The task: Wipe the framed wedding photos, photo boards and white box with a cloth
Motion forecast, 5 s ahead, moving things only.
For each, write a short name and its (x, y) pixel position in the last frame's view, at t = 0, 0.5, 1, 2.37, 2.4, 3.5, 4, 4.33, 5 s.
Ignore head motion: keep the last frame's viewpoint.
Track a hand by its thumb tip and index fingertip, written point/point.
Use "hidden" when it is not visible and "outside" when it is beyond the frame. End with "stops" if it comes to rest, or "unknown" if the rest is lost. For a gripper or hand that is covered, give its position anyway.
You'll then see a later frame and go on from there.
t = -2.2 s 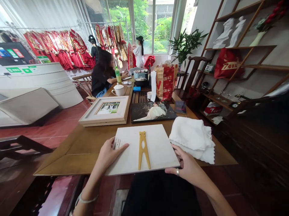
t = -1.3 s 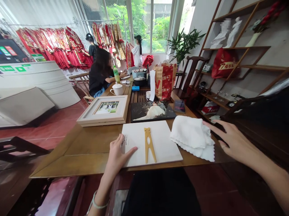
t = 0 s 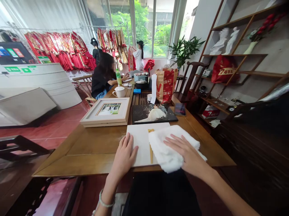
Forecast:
white cloth: (174, 147) (173, 144) (163, 133) (167, 161) (165, 158) (141, 134) (160, 156) (164, 131) (168, 133)
left hand: (136, 146)/(133, 136) (136, 146)/(134, 135) (136, 146)/(134, 136) (135, 146)/(134, 135) (135, 147)/(134, 135) (121, 141)/(122, 134) (132, 146)/(133, 137) (133, 148)/(134, 136) (133, 147)/(136, 136)
right hand: (177, 156)/(163, 142) (176, 157)/(161, 142) (161, 144)/(153, 128) (171, 177)/(150, 155) (170, 173)/(149, 152) (137, 143)/(131, 130) (165, 168)/(148, 149) (168, 141)/(155, 127) (172, 144)/(158, 129)

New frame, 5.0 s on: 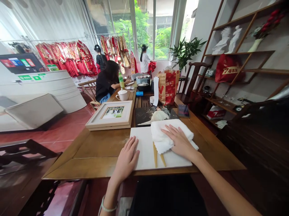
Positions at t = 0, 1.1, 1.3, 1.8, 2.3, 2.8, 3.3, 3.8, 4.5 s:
white cloth: (172, 135) (180, 155) (185, 165) (175, 141) (175, 143) (185, 161) (169, 131) (166, 164) (158, 140)
right hand: (176, 146)/(162, 131) (187, 171)/(166, 148) (195, 183)/(168, 156) (177, 153)/(164, 137) (178, 152)/(166, 143) (189, 174)/(166, 151) (168, 138)/(159, 127) (167, 183)/(151, 167) (154, 154)/(145, 145)

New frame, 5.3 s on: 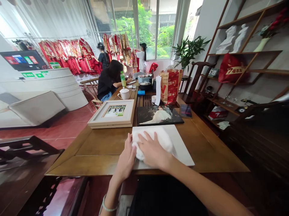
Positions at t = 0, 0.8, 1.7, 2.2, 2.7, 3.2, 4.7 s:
white cloth: (153, 142) (159, 136) (177, 134) (187, 148) (173, 142) (173, 135) (169, 166)
left hand: (134, 144)/(130, 134) (139, 150)/(139, 138) (141, 151)/(140, 139) (141, 151)/(140, 138) (141, 151)/(140, 138) (140, 151)/(141, 139) (138, 151)/(140, 139)
right hand: (143, 157)/(136, 144) (160, 149)/(148, 135) (181, 146)/(166, 130) (192, 159)/(173, 139) (176, 157)/(159, 137) (173, 145)/(163, 129) (168, 187)/(149, 163)

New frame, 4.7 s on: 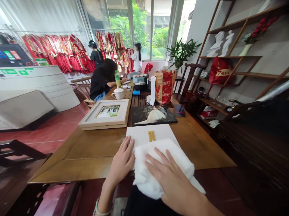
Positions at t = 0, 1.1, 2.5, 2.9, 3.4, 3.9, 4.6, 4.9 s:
white cloth: (163, 166) (149, 136) (187, 169) (169, 131) (189, 171) (167, 131) (168, 139) (160, 131)
right hand: (162, 187)/(144, 164) (147, 148)/(136, 137) (196, 187)/(170, 159) (170, 137)/(162, 127) (199, 193)/(171, 162) (167, 138)/(159, 127) (170, 151)/(155, 133) (160, 142)/(146, 130)

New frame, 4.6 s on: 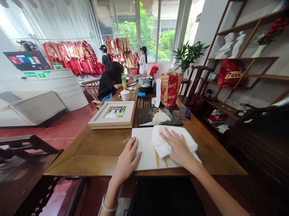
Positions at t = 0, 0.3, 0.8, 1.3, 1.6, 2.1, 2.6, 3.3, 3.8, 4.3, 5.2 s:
white cloth: (173, 141) (164, 133) (173, 164) (159, 139) (173, 174) (151, 134) (164, 153) (182, 137) (180, 142) (190, 161) (192, 167)
left hand: (139, 152)/(139, 140) (139, 152)/(139, 140) (139, 151)/(139, 140) (139, 152)/(139, 140) (139, 152)/(139, 140) (134, 148)/(133, 136) (136, 149)/(137, 139) (137, 150)/(140, 142) (139, 152)/(140, 142) stops
right hand: (175, 153)/(160, 134) (165, 144)/(151, 131) (188, 184)/(156, 165) (158, 153)/(146, 140) (176, 197)/(150, 173) (152, 144)/(141, 135) (165, 165)/(149, 151) (182, 146)/(170, 133) (182, 152)/(168, 137) (194, 181)/(169, 156) (197, 189)/(171, 159)

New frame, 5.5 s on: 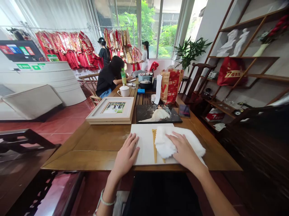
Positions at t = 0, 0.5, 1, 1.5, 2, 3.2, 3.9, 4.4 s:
white cloth: (179, 142) (181, 149) (177, 136) (188, 162) (175, 133) (166, 161) (152, 138) (158, 133)
right hand: (179, 153)/(166, 136) (181, 162)/(166, 141) (175, 144)/(166, 131) (189, 181)/(169, 155) (171, 139)/(164, 129) (169, 180)/(149, 166) (151, 152)/(139, 142) (158, 144)/(146, 135)

